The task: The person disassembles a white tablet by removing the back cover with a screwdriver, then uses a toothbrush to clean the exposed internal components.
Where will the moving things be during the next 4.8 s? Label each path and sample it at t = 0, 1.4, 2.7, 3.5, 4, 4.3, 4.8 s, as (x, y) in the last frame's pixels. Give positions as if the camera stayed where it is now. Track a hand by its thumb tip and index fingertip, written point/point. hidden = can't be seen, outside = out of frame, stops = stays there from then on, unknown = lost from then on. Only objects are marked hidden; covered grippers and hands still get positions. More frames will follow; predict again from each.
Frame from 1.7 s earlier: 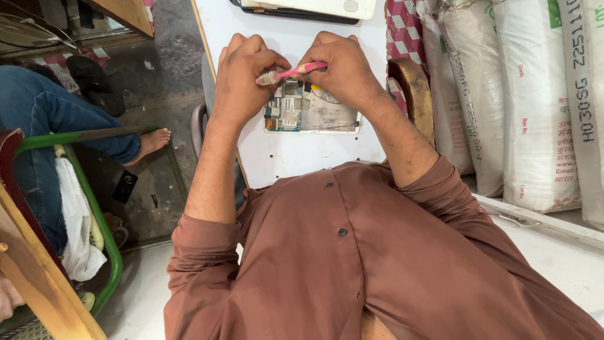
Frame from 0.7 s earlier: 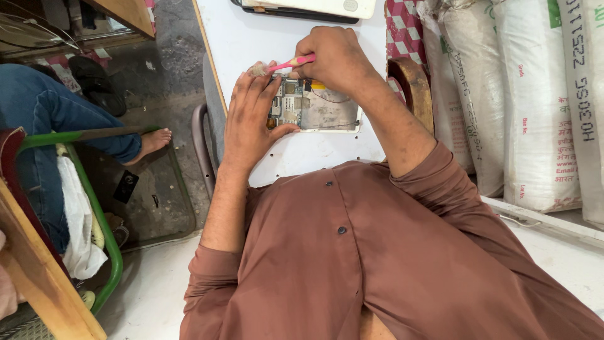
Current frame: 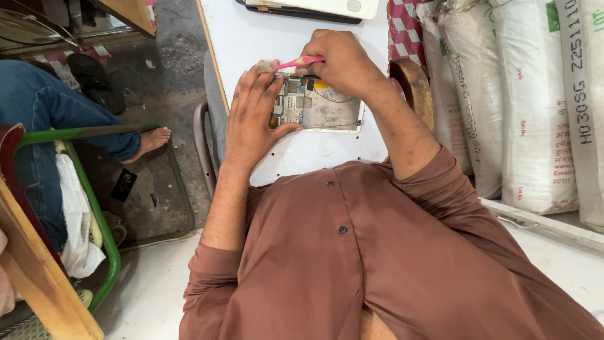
pink toothbrush: (296, 62) (296, 68) (298, 70) stops
left hand: (300, 132)/(281, 78) (302, 135)/(292, 84) stops

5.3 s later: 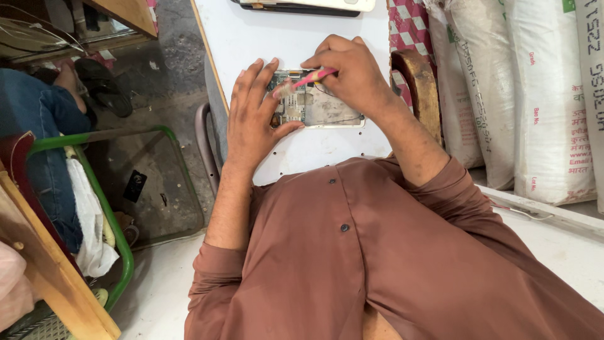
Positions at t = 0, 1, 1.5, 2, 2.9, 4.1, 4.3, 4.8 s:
pink toothbrush: (310, 77) (309, 95) (309, 97) (377, 60) (341, 102) (326, 89) (323, 84) (307, 67)
left hand: (304, 130)/(290, 83) (300, 131)/(291, 78) (300, 133)/(292, 78) (302, 131)/(283, 71) (288, 100)/(281, 74) (289, 102)/(280, 74) unknown
right hand: (318, 75)/(305, 66) (324, 80)/(307, 75) (321, 84)/(307, 77) (348, 63)/(329, 50) (309, 92)/(308, 81) (296, 84)/(295, 78) (293, 82)/(294, 77) (286, 78)/(289, 73)

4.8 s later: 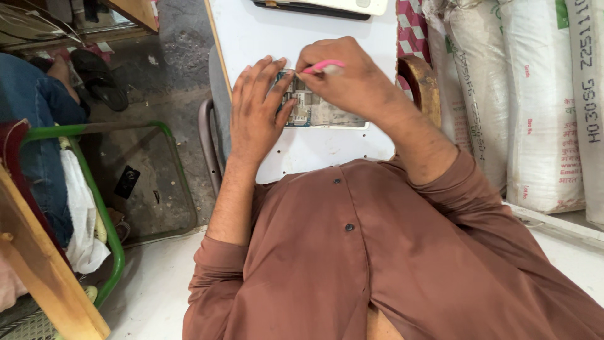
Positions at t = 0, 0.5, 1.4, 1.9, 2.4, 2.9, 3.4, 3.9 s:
pink toothbrush: (320, 66) (355, 103) (355, 98) (346, 104) (329, 74) (329, 66) (370, 75) (368, 92)
right hand: (298, 76)/(301, 71) (324, 90)/(327, 82) (325, 88)/(325, 80) (320, 89)/(322, 83) (303, 74)/(314, 74) (302, 65)/(312, 66) (346, 72)/(332, 54) (345, 90)/(326, 76)

